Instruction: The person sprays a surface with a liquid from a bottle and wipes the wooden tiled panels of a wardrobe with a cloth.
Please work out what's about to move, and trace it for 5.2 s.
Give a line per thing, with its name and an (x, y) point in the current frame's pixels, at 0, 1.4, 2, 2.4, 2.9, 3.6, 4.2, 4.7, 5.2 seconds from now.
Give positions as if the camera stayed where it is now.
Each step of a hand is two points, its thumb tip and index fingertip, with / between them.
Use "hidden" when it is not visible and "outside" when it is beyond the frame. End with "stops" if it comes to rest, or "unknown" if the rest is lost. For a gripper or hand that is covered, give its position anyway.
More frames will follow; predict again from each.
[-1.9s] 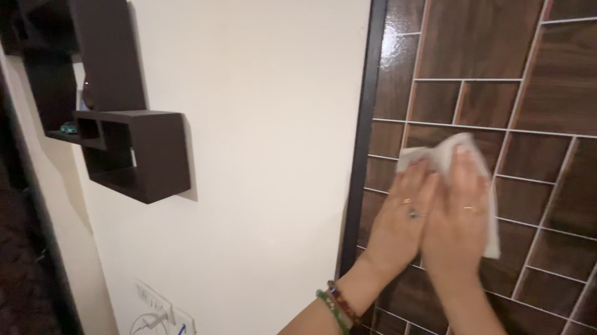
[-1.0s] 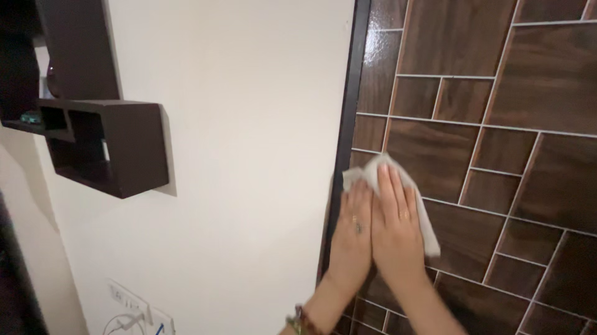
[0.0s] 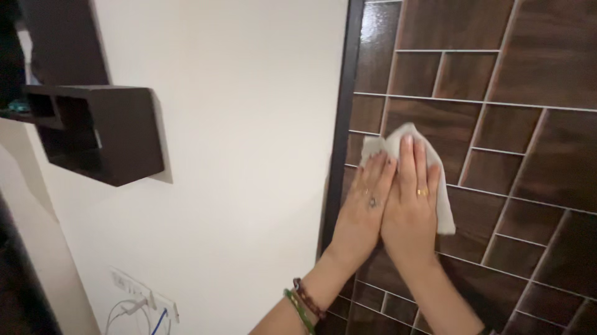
white cloth: (406, 166) (511, 85) (469, 77) (540, 55) (487, 47) (424, 181) (571, 258) (524, 188) (377, 267)
left hand: (385, 197)/(390, 160) (430, 16)/outside (428, 10)/outside (428, 13)/outside (427, 3)/outside (429, 9)/outside (426, 52)/outside (407, 71)/(413, 28) (411, 75)/(409, 37)
right hand: (387, 186)/(391, 156) (489, 65)/(510, 28) (414, 76)/(426, 35) (522, 63)/(561, 13) (433, 49)/outside (381, 190)/(375, 168) (508, 241)/(542, 206) (494, 182)/(508, 155) (349, 272)/(347, 255)

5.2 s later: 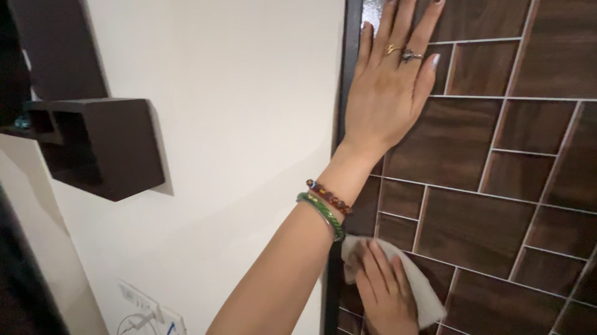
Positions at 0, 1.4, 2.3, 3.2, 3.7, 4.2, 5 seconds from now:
white cloth: (394, 277) (544, 241) (566, 283) (476, 247) outside (470, 180) (457, 163)
left hand: (433, 56)/(431, 10) (418, 133)/(400, 80) (411, 148)/(397, 98) (406, 150)/(396, 102) (398, 152)/(392, 106) (393, 151)/(392, 106) (393, 150)/(382, 103)
right hand: (363, 283)/(360, 264) (509, 236)/(522, 196) (524, 261)/(543, 221) (446, 238)/(443, 197) outside (423, 164)/(418, 130) (404, 151)/(410, 118)

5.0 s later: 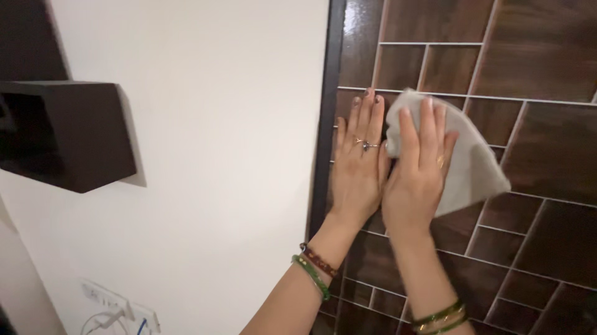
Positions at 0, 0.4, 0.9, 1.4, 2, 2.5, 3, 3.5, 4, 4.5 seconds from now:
white cloth: (448, 154) (490, 39) (446, 156) outside (438, 101) outside (499, 201) (471, 311) (530, 299) (469, 306)
left hand: (387, 142)/(377, 96) (464, 62)/(441, 5) (379, 141)/(360, 94) (375, 133)/(362, 87) (381, 134)/(363, 87) (379, 144)/(373, 98) (436, 185)/(443, 138) (455, 207)/(470, 161) (446, 212)/(466, 167) (443, 218)/(464, 172)
right hand: (397, 142)/(404, 110) (451, 24)/outside (413, 149)/(415, 112) outside (394, 110)/(392, 63) outside (477, 194)/(496, 172) (473, 307)/(504, 304) (533, 305)/(554, 282) (445, 297)/(437, 277)

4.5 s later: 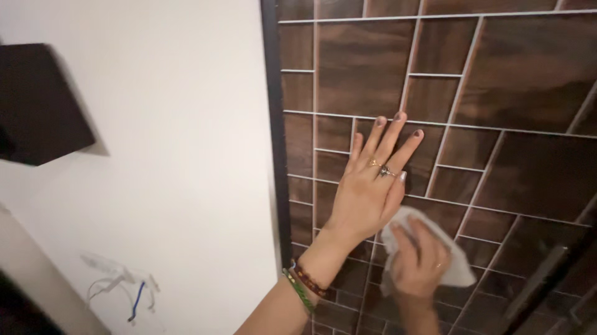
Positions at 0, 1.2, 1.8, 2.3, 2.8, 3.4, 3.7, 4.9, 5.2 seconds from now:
white cloth: (424, 249) (428, 226) (331, 264) (437, 250) outside outside outside outside outside
left hand: (397, 175)/(414, 131) (344, 202)/(359, 167) (341, 203)/(356, 171) (358, 217)/(356, 177) (562, 261)/(572, 199) outside outside outside outside
right hand: (405, 244)/(398, 227) (424, 236)/(427, 216) (310, 268)/(308, 255) (443, 249)/(438, 225) outside outside outside outside outside

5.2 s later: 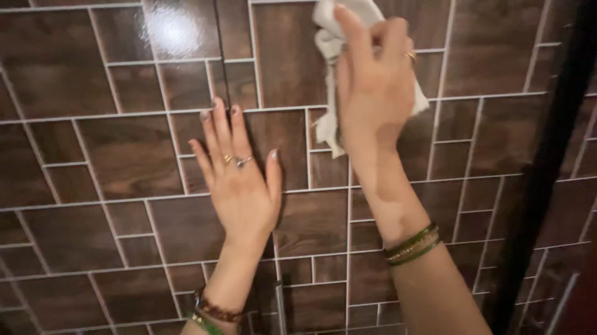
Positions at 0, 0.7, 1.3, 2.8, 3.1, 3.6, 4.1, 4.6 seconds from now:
white cloth: (359, 70) (260, 75) (302, 157) outside (297, 59) outside (354, 25) (444, 46)
left hand: (275, 150)/(232, 109) (260, 159)/(232, 116) (259, 161)/(223, 119) (259, 58)/(215, 3) (257, 64)/(214, 7) (243, 67)/(205, 10) (241, 86)/(219, 29) (232, 91)/(211, 36)
right hand: (349, 58)/(342, 21) (242, 68)/(217, 31) (291, 154)/(281, 116) outside (286, 56)/(273, 5) outside (340, 26)/outside (442, 44)/outside

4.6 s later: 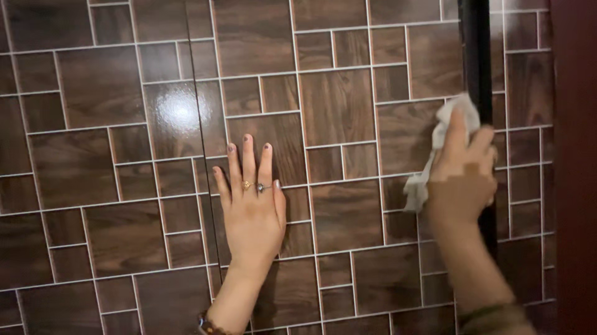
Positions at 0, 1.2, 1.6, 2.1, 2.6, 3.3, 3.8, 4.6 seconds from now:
white cloth: (446, 144) (386, 294) (384, 211) outside (395, 275) (348, 285) (368, 323) (345, 327)
left hand: (277, 183)/(265, 144) (291, 182)/(282, 141) (294, 210)/(288, 171) (313, 291)/(302, 248) (310, 294)/(297, 254) (309, 299)/(300, 262) (296, 310)/(287, 270) (297, 300)/(264, 264)
right hand: (443, 143)/(462, 107) (378, 305)/(386, 264) (382, 215)/(382, 180) outside/(361, 303) (396, 279)/(392, 247) (353, 289)/(343, 256) outside/(371, 297) (341, 331)/(337, 297)

